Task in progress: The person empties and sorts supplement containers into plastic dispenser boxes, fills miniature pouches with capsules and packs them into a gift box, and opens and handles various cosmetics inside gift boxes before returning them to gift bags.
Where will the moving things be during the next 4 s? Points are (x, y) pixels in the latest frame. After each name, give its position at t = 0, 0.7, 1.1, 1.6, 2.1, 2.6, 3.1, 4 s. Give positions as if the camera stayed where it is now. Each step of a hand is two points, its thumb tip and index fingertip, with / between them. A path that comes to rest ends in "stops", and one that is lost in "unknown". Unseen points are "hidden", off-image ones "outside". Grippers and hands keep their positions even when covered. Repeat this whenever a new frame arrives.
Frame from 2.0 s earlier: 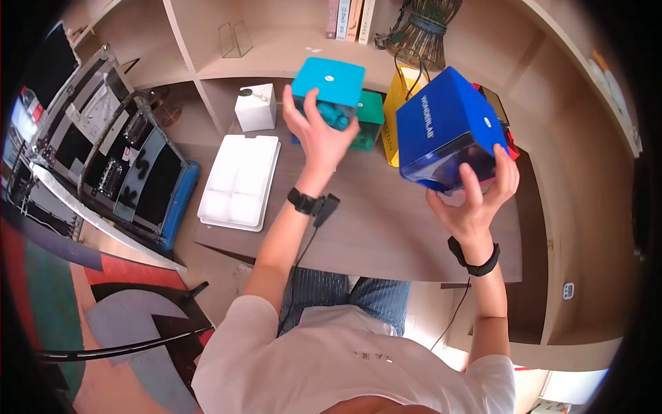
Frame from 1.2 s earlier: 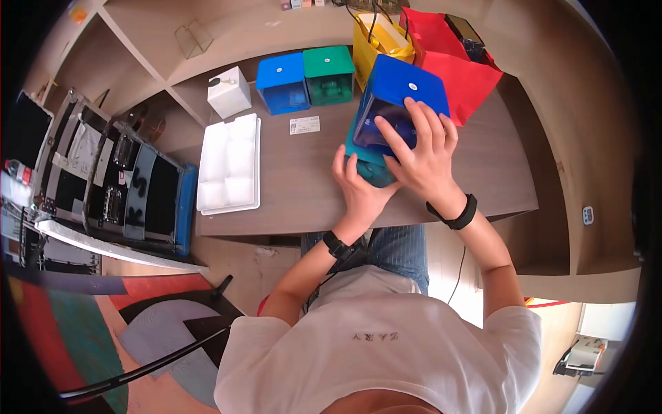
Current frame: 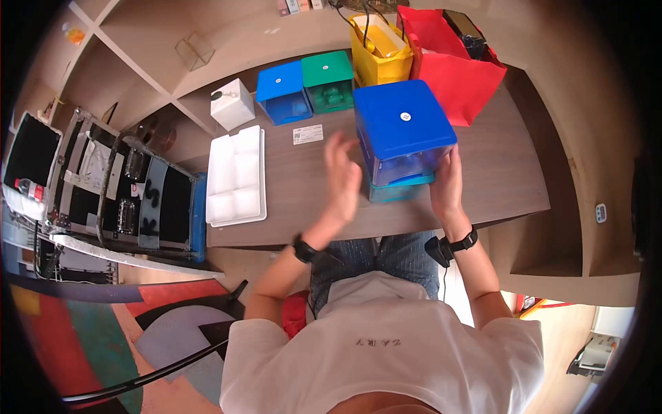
teal Wonderlab box: (398, 190) (410, 191) (411, 193) (403, 195) (390, 196) (408, 194) (445, 177) (454, 174)
dark blue Wonderlab box: (403, 131) (402, 132) (400, 130) (403, 154) (403, 154) (404, 147) (445, 132) (468, 131)
green Wonderlab box: (328, 82) (335, 79) (314, 29) (442, 89) (410, 82) (428, 73) (475, 73) (497, 74)
left hand: (356, 165)/(353, 140) (324, 96)/(331, 55) (298, 37)/outside (449, 119)/(423, 5) (320, 57)/(306, 41) (366, 134)/(363, 135) (418, 127)/(398, 120) (431, 118)/(430, 118)
right hand: (457, 142)/(435, 129) (425, 177)/(439, 130) (419, 181)/(438, 138) (421, 185)/(445, 146) (477, 161)/(471, 123) (471, 117)/(444, 102) (507, 118)/(481, 104) (518, 131)/(504, 117)

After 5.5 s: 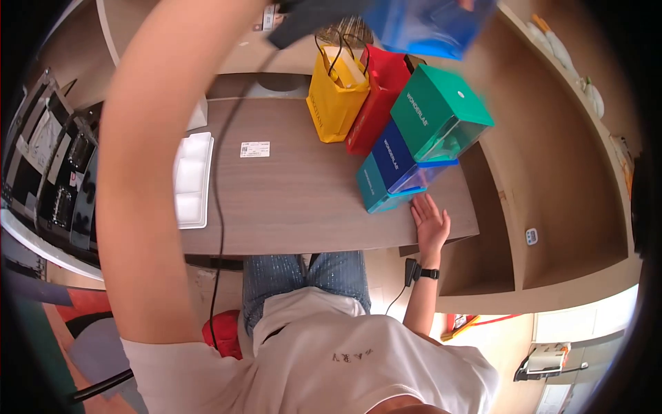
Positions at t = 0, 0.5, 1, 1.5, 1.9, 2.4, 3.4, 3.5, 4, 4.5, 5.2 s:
dark blue Wonderlab box: (405, 162) (405, 162) (405, 162) (405, 162) (405, 170) (399, 168) (411, 148) stops
green Wonderlab box: (439, 114) (439, 114) (439, 114) (439, 114) (441, 135) (432, 135) (427, 123) (427, 123) (429, 124) (335, 172) (273, 216)
bright blue Wonderlab box: (426, 23) (492, 81) (474, 68) (474, 68) (488, 85) (482, 85) (470, 74) (470, 74) (467, 76) (356, 79) (270, 157)
left hand: (466, 2)/outside (527, 84)/(499, 58) outside (293, 72)/(299, 72) (362, 176)/(371, 156) (367, 190)/(365, 165) (374, 75)/(388, 66) (389, 56)/(407, 55) (419, 66)/(435, 64) (305, 101)/(309, 86) (250, 178)/(256, 179)

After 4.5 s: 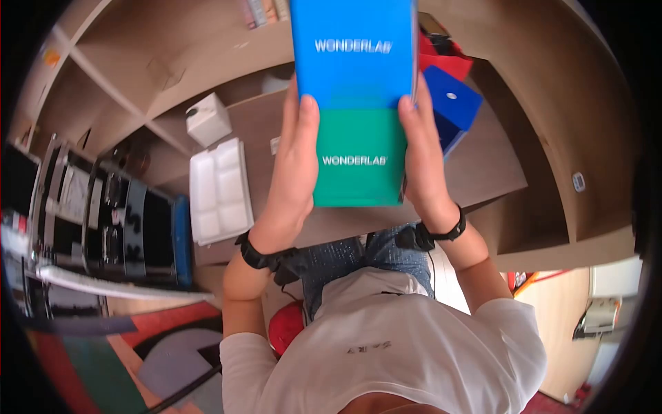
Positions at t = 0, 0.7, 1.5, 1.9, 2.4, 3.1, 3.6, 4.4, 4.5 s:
teal Wonderlab box: (415, 159) (415, 159) (415, 159) (420, 163) (406, 199) (381, 189) (374, 194) (385, 194) (385, 193)
dark blue Wonderlab box: (450, 107) (450, 107) (450, 107) (452, 125) (416, 146) (356, 142) (354, 132) (363, 129) (365, 129)
green Wonderlab box: (359, 157) (314, 207) (309, 206) (309, 206) (309, 206) (309, 206) (309, 206) (322, 224) (322, 208)
bright blue Wonderlab box: (354, 52) (298, 150) (296, 150) (296, 150) (296, 150) (296, 150) (296, 150) (310, 161) (310, 149)
left hand: (303, 93)/(308, 73) (281, 177)/(289, 174) (422, 190)/(402, 171) (397, 130)/(394, 114) (416, 194)/(364, 158) (382, 175)/(353, 162) (271, 194)/(269, 171) (276, 212)/(290, 197) (282, 200)/(283, 181)
right hand: (406, 95)/(407, 61) (323, 162)/(325, 157) (479, 149)/(477, 130) (449, 159)/(465, 129) (436, 142)/(416, 140) (387, 142)/(373, 149) (402, 152)/(389, 140) (406, 150)/(396, 142) (410, 153)/(403, 140)

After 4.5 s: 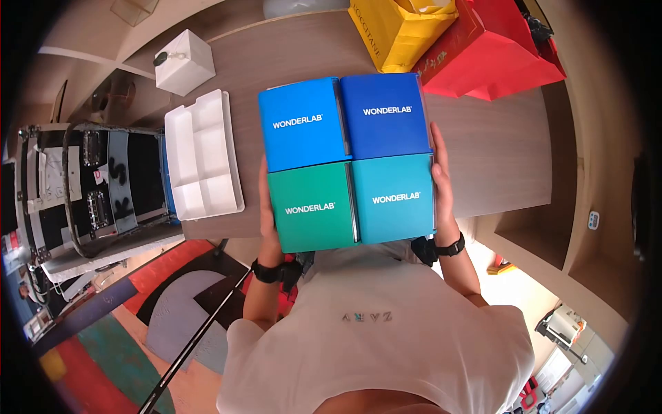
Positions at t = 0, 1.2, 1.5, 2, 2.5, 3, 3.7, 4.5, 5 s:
teal Wonderlab box: (393, 199) (479, 176) (476, 150) (464, 152) (485, 187) stops
dark blue Wonderlab box: (385, 115) (383, 116) (383, 116) (383, 116) (377, 118) (402, 141) (413, 144) stops
green Wonderlab box: (312, 207) (253, 219) (244, 194) (234, 171) (244, 190) stops
bright blue Wonderlab box: (302, 123) (302, 130) (302, 130) (302, 130) (298, 131) (328, 149) stops
small white paper scrap: hidden hidden hidden (243, 214) (236, 212) (249, 219) (247, 220) (240, 298) hidden
left hand: (260, 208)/(265, 158) (251, 254)/(216, 206) (246, 232)/(208, 180) (246, 204)/(215, 134) (290, 146)/(274, 87) (320, 164)/(308, 97) (253, 212)/(255, 213) (246, 280)/(247, 292) (180, 166)/(181, 164)
right hand: (440, 166)/(432, 126) (485, 215)/(511, 162) (485, 184)/(505, 132) (472, 173)/(486, 111) (391, 135)/(391, 84) (411, 149)/(414, 103) (414, 149)/(415, 105) (419, 147)/(420, 106) (423, 151)/(426, 110)

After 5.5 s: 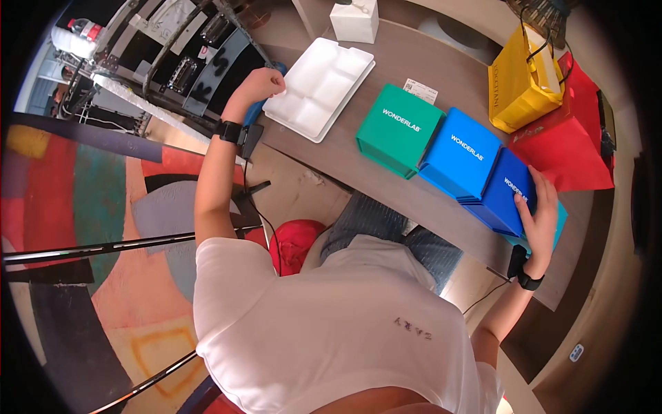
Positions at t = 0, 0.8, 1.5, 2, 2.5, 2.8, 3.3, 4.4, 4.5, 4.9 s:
green Wonderlab box: (399, 129) (399, 129) (399, 129) (399, 129) (399, 129) (407, 132) (427, 144) (442, 148) (442, 149) (423, 143)
bright blue Wonderlab box: (461, 155) (461, 155) (461, 155) (461, 155) (461, 155) (461, 155) (478, 172) (488, 179) stops
left hand: (282, 89)/(281, 88) (265, 132)/(265, 132) (268, 127)/(262, 128) (269, 127)/(262, 124) (293, 121)/(283, 110) (395, 159)/(385, 92) (424, 162)/(416, 110) (452, 184)/(464, 119) (443, 194)/(472, 132) (408, 175)/(422, 108)
right hand: (519, 194)/(533, 168) (520, 192)/(531, 169) (520, 195)/(533, 169) (521, 198)/(537, 172) (520, 197)/(537, 172) (467, 215)/(488, 168) (468, 218)/(470, 184) (444, 192)/(474, 141) (445, 190)/(474, 141) (436, 201)/(464, 143)

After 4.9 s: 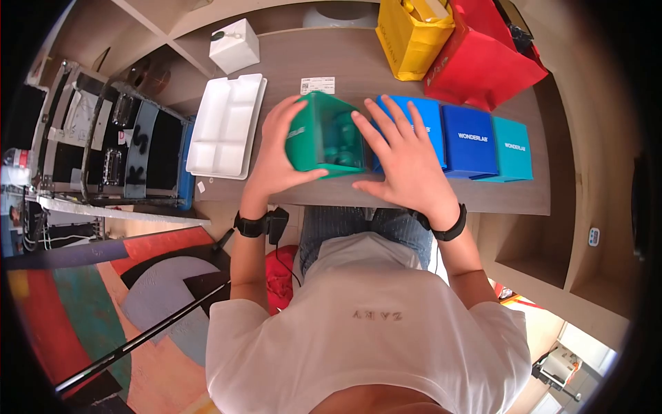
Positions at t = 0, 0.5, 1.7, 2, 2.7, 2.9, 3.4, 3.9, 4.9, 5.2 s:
green Wonderlab box: (324, 135) (322, 161) (305, 142) (305, 142) (309, 142) (314, 143) (325, 141) (316, 135) (305, 130) (305, 130)
bright blue Wonderlab box: (412, 134) (412, 134) (409, 133) (397, 137) (383, 153) (382, 151) (389, 145) (379, 140) (383, 135) (383, 135)
left hand: (326, 170)/(307, 103) (316, 198)/(283, 139) (290, 181)/(249, 122) (311, 170)/(271, 110) (338, 173)/(311, 130) (344, 178)/(319, 131) (352, 182)/(331, 135) (343, 172)/(324, 127) (390, 166)/(386, 119) (388, 151)/(378, 103)
right hand: (363, 181)/(358, 114) (341, 200)/(322, 159) (437, 166)/(420, 97) (430, 168)/(405, 104) (384, 172)/(347, 113) (376, 176)/(340, 119) (387, 188)/(410, 139) (381, 177)/(410, 141) (433, 182)/(459, 154) (420, 186)/(475, 161)

